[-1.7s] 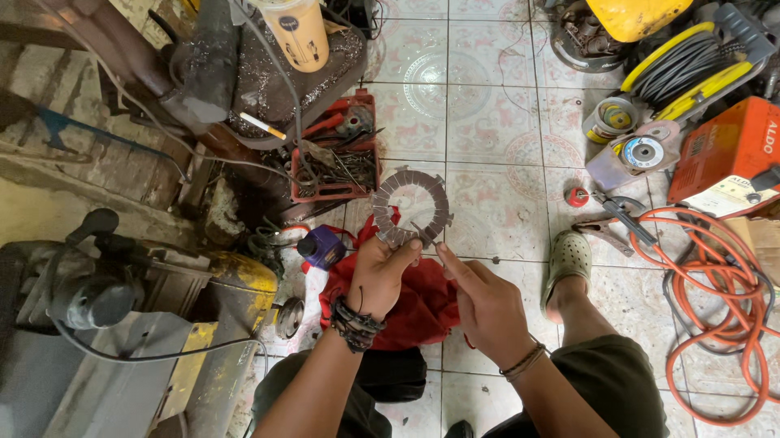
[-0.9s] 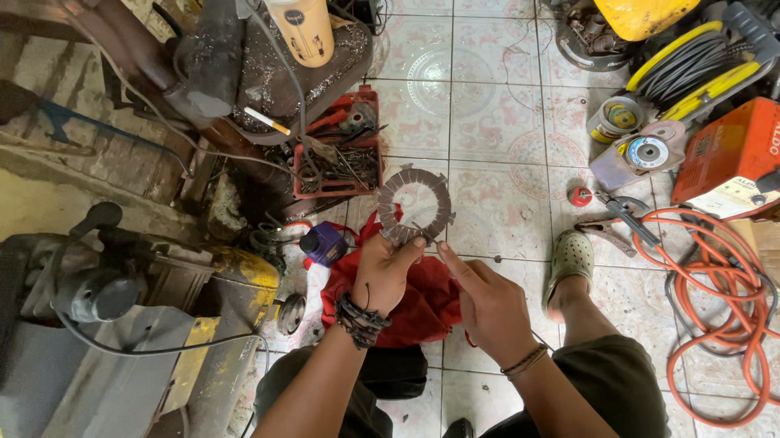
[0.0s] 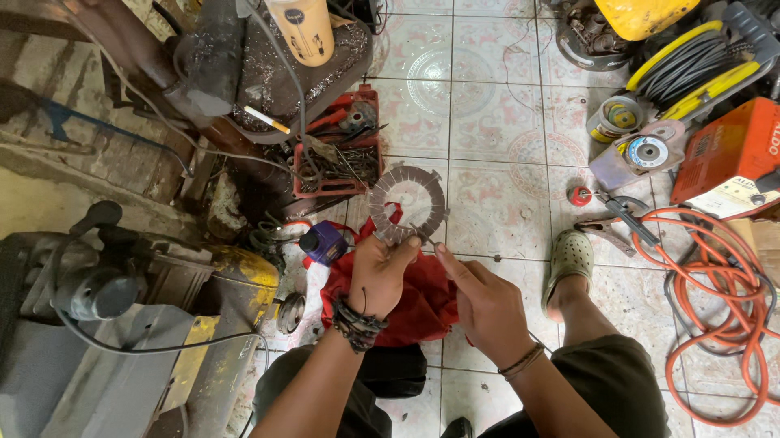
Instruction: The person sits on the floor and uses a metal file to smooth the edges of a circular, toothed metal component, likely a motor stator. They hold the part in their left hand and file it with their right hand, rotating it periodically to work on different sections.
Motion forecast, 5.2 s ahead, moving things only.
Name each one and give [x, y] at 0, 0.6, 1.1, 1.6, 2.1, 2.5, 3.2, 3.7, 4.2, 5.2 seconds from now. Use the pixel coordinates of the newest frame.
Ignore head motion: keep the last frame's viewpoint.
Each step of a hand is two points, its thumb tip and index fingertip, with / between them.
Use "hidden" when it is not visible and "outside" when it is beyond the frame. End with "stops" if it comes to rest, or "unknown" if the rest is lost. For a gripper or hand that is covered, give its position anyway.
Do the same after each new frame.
toothed metal ring plate: [408, 203] [394, 194] [395, 195] [414, 206] [389, 192] [395, 196] [420, 208] [405, 202] [416, 206] [417, 208]
left hand: [417, 236]/[396, 268] [404, 229]/[388, 263] [405, 228]/[398, 260] [416, 245]/[417, 251] [396, 232]/[397, 241] [405, 232]/[404, 239] [425, 247]/[428, 248] [412, 240]/[417, 240] [427, 244]/[432, 234] [432, 236]/[435, 237]

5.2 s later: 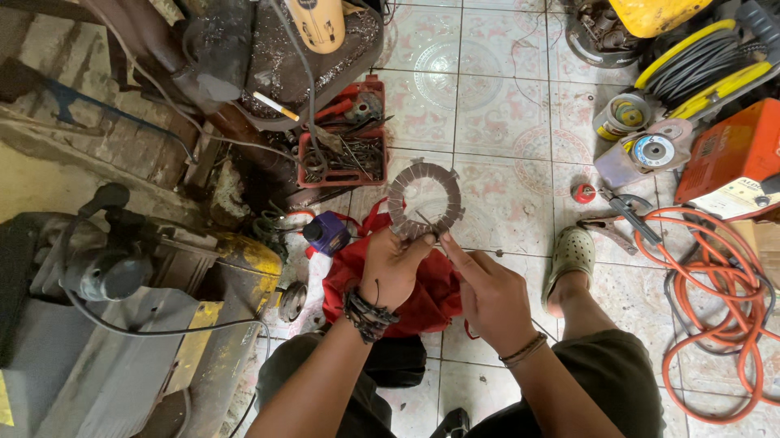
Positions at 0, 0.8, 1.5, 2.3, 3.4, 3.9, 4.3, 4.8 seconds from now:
toothed metal ring plate: [424, 200] [430, 203] [433, 202] [395, 183] [434, 208] [433, 206] [376, 176] [454, 224]
thin metal file (hacksaw blade): [431, 226] [435, 224] [436, 222] [435, 233] [432, 225] [432, 225] [464, 219] [516, 221]
left hand: [439, 227]/[442, 229] [433, 244]/[439, 239] [439, 241]/[441, 244] [398, 225]/[398, 232] [440, 245]/[445, 245] [442, 237]/[445, 234] [394, 215]/[395, 219] [473, 265]/[475, 259]
right hand: [475, 273]/[443, 238] [474, 271]/[445, 235] [476, 272]/[445, 232] [477, 272]/[443, 238] [471, 269]/[442, 234] [474, 268]/[442, 234] [492, 263]/[473, 223] [502, 237]/[531, 193]

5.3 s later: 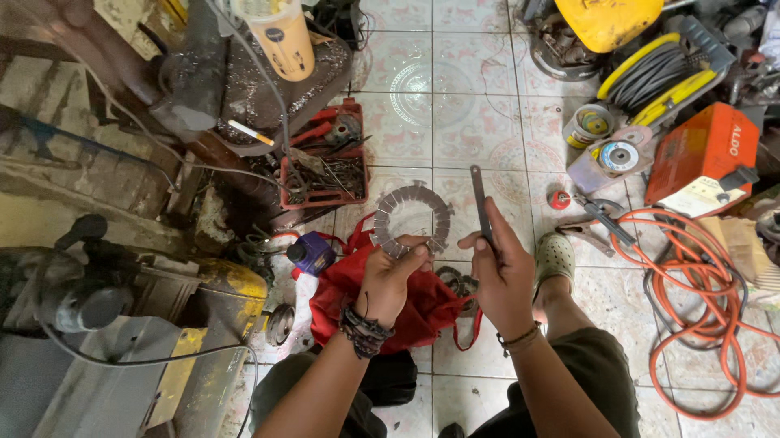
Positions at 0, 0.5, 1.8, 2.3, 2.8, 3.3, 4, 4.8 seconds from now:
toothed metal ring plate: [412, 221] [374, 213] [350, 205] [360, 209] [372, 214] [339, 205] [446, 224] [400, 201]
thin metal file (hacksaw blade): [485, 221] [422, 231] [409, 233] [412, 234] [412, 231] [410, 242] [489, 237] [417, 232]
left hand: [422, 250]/[427, 245] [395, 233]/[402, 239] [370, 226]/[372, 222] [379, 230]/[379, 224] [391, 235]/[392, 229] [360, 223]/[362, 217] [442, 260]/[446, 267] [389, 238]/[396, 253]
right hand: [484, 242]/[492, 202] [455, 274]/[430, 237] [451, 277]/[420, 243] [453, 277]/[423, 241] [451, 277]/[422, 239] [450, 283]/[418, 249] [478, 246]/[503, 213] [445, 278]/[429, 241]

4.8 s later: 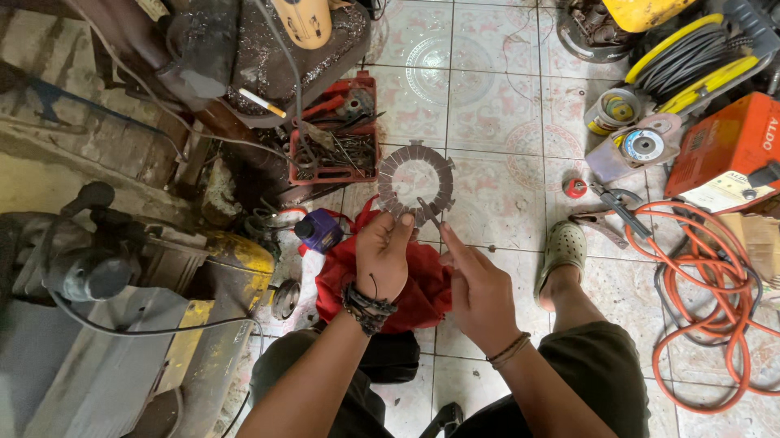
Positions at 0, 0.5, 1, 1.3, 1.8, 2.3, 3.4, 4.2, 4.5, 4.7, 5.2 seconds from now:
toothed metal ring plate: [416, 183] [406, 179] [413, 183] [429, 196] [418, 191] [414, 187] [393, 177] [404, 186] [414, 187] [407, 183] [390, 171]
left hand: [402, 221]/[408, 236] [396, 218]/[404, 231] [408, 216]/[388, 249] [423, 228]/[412, 260] [412, 223]/[400, 255] [406, 219]/[398, 251] [390, 208]/[374, 243] [399, 218]/[391, 250] [411, 219]/[403, 251] [403, 216]/[405, 245] [386, 204]/[372, 238]

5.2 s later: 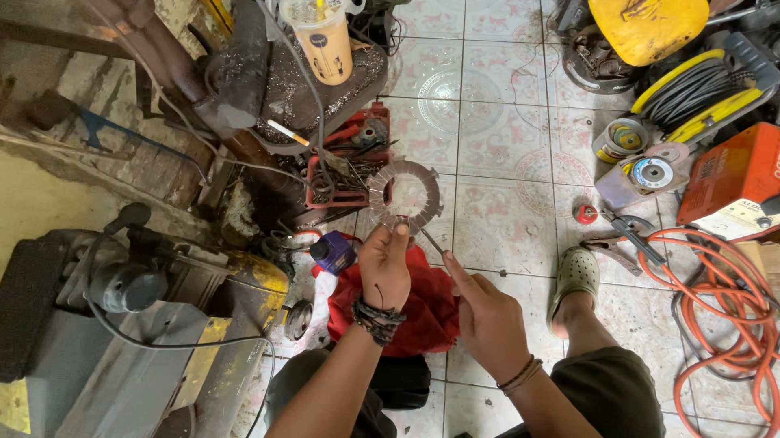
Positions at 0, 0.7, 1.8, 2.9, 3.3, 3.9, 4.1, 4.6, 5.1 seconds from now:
toothed metal ring plate: [405, 195] [423, 204] [387, 190] [419, 204] [422, 208] [415, 197] [474, 229] [447, 237] [403, 218]
thin metal file (hacksaw blade): [435, 245] [441, 244] [438, 256] [434, 243] [437, 242] [500, 248] [520, 245] [520, 245] [447, 241]
left hand: [400, 226]/[386, 258] [419, 234]/[402, 266] [385, 221]/[377, 255] [411, 239]/[420, 259] [414, 244]/[424, 256] [411, 232]/[416, 256] [466, 266]/[459, 292] [450, 256]/[457, 264] [415, 236]/[420, 243]
right hand: [470, 299]/[450, 257] [470, 294]/[451, 253] [473, 309]/[450, 264] [463, 291]/[440, 251] [468, 294]/[445, 250] [498, 270]/[506, 227] [509, 258]/[536, 221] [516, 256]/[527, 214] [478, 292]/[455, 248]

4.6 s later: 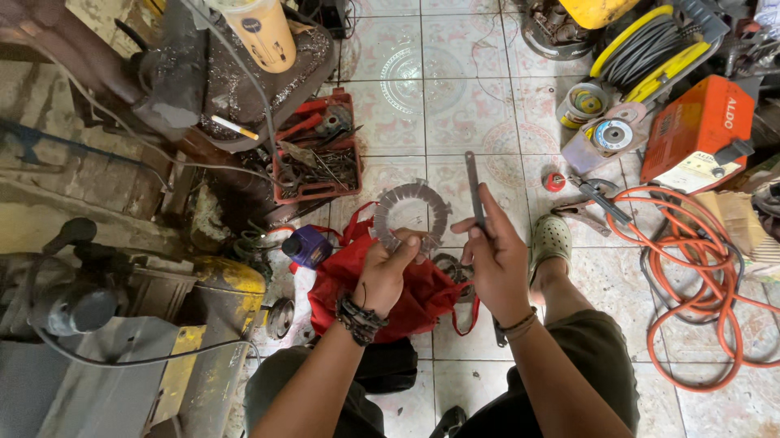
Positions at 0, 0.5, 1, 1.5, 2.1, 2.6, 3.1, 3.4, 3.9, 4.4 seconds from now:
toothed metal ring plate: [411, 219] [367, 204] [368, 208] [366, 200] [434, 220] [400, 200] [388, 193] [386, 193] [396, 199] [388, 195]
thin metal file (hacksaw blade): [480, 219] [410, 223] [404, 224] [447, 234] [483, 230] [435, 219] [405, 226] stops
left hand: [415, 238]/[424, 245] [381, 222]/[388, 228] [380, 228]/[384, 231] [376, 218]/[381, 224] [439, 256]/[437, 274] [401, 235]/[402, 255] [388, 228]/[391, 244] [386, 226]/[387, 248] [390, 234]/[400, 242] [386, 229]/[389, 254]
right hand: [478, 230]/[484, 187] [445, 271]/[418, 229] [440, 270]/[411, 232] [449, 251]/[445, 209] [468, 240]/[495, 202] [455, 256]/[442, 218] [443, 272]/[415, 235] stops

